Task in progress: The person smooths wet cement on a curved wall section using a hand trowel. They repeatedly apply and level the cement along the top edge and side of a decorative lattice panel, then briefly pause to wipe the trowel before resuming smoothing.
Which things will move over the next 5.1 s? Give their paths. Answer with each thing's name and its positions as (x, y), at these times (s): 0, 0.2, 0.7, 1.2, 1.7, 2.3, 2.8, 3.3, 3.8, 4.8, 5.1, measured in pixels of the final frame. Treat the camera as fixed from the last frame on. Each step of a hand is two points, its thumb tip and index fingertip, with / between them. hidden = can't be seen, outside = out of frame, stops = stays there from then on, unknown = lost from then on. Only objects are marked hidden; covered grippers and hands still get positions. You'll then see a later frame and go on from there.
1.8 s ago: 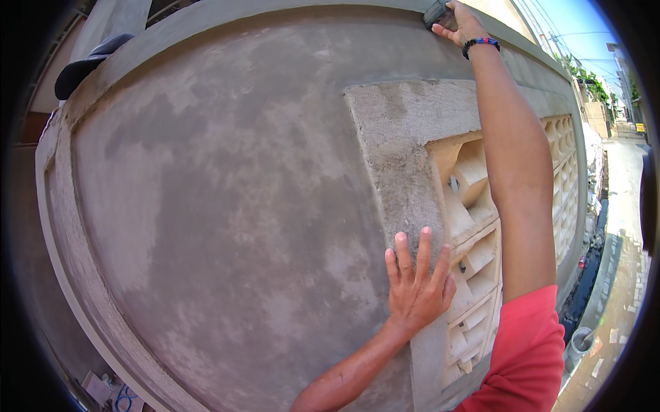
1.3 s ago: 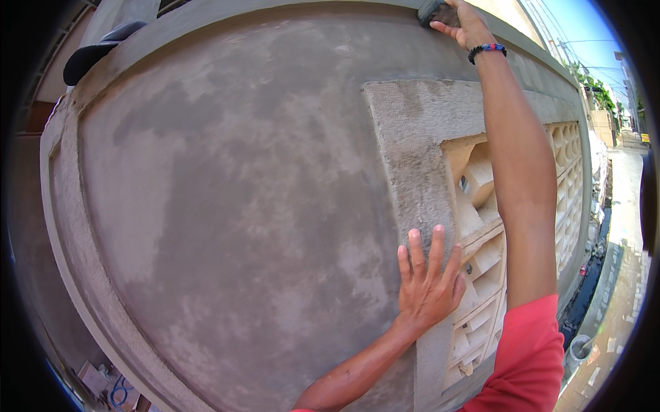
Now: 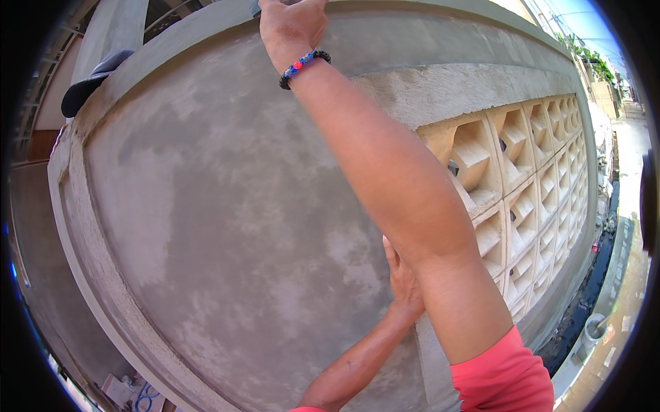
small dark hand trowel: (258, 9) outside outside (457, 9) outside outside outside outside outside outside hidden
left hand: (426, 251)/(422, 221) (439, 259)/(434, 231) (441, 264)/(438, 237) (445, 267)/(439, 240) (438, 265)/(433, 236) (448, 263)/(442, 235) (454, 262)/(448, 233) (449, 265)/(443, 238) (450, 265)/(443, 238) (447, 265)/(439, 239) (447, 267)/(437, 240)
right hand: outside outside outside (453, 2)/(455, 4) outside outside outside outside outside outside outside

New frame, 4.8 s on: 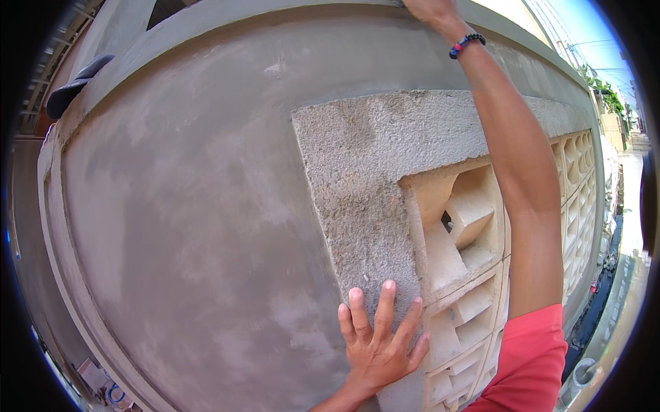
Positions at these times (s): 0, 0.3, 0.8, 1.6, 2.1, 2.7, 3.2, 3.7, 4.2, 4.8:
small dark hand trowel: (400, 2) hidden hidden outside outside (198, 25) (141, 62) (125, 79) (119, 86) (182, 19)
left hand: (424, 335)/(419, 307) (423, 339)/(416, 310) (422, 340)/(416, 307) (431, 336)/(429, 308) (428, 334)/(424, 306) (435, 327)/(427, 300) (426, 321)/(425, 297) (428, 329)/(428, 297) outside outside/(162, 397)
right hand: outside outside outside outside outside (200, 21)/(200, 6) (149, 51)/(152, 35) (114, 68)/(121, 54) (116, 71)/(122, 54) (171, 26)/(179, 4)

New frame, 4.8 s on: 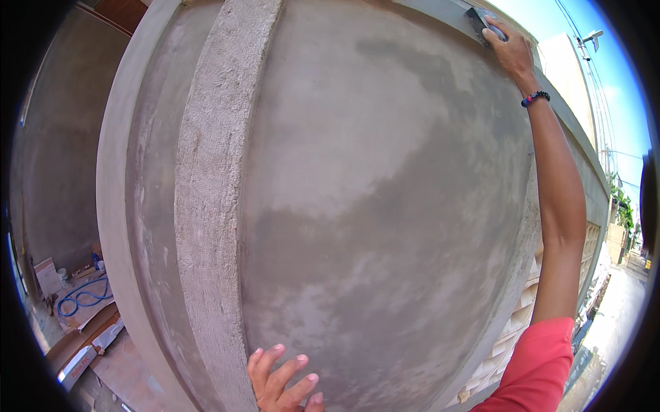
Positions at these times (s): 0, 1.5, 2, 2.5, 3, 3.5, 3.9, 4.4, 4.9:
small dark hand trowel: (483, 27) (563, 89) (547, 87) (560, 98) outside (576, 119) (562, 124) (557, 112) (538, 91)
left hand: (318, 390)/(314, 369) (244, 318)/(203, 303) (214, 312)/(175, 303) (195, 314)/(170, 301) (207, 313)/(180, 301) (205, 309)/(178, 299) (202, 308)/(176, 297) (210, 308)/(176, 294) (221, 313)/(187, 293)
right hand: (478, 24)/(481, 12) (559, 85)/(561, 84) (553, 86)/(553, 78) (564, 102)/(567, 95) (436, 3)/outside (579, 118)/(577, 117) (575, 125)/(571, 126) (567, 109)/(564, 109) (550, 87)/(545, 90)

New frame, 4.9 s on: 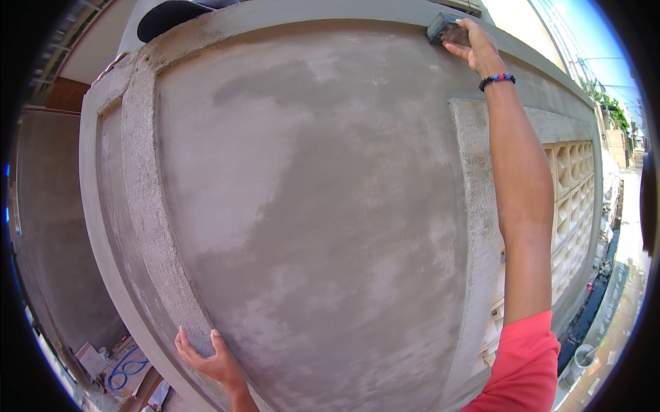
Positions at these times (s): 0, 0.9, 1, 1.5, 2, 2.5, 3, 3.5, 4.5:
small dark hand trowel: (445, 30) (314, 17) (302, 18) (220, 40) (392, 19) (431, 19) (456, 21) (472, 23) (461, 19)
left hand: (211, 339)/(180, 329) (232, 340)/(196, 328) (233, 341)/(197, 328) (231, 341)/(196, 328) (227, 345)/(191, 330) (222, 351)/(186, 340) (220, 348)/(191, 334) (220, 342)/(179, 342) (214, 343)/(176, 339)
right hand: (456, 19)/(455, 25) (318, 4)/(330, 18) (303, 5)/(318, 19) (214, 39)/(255, 31) (383, 19)/outside (301, 16)/outside outside (471, 21)/(477, 18) (467, 16)/(469, 8)

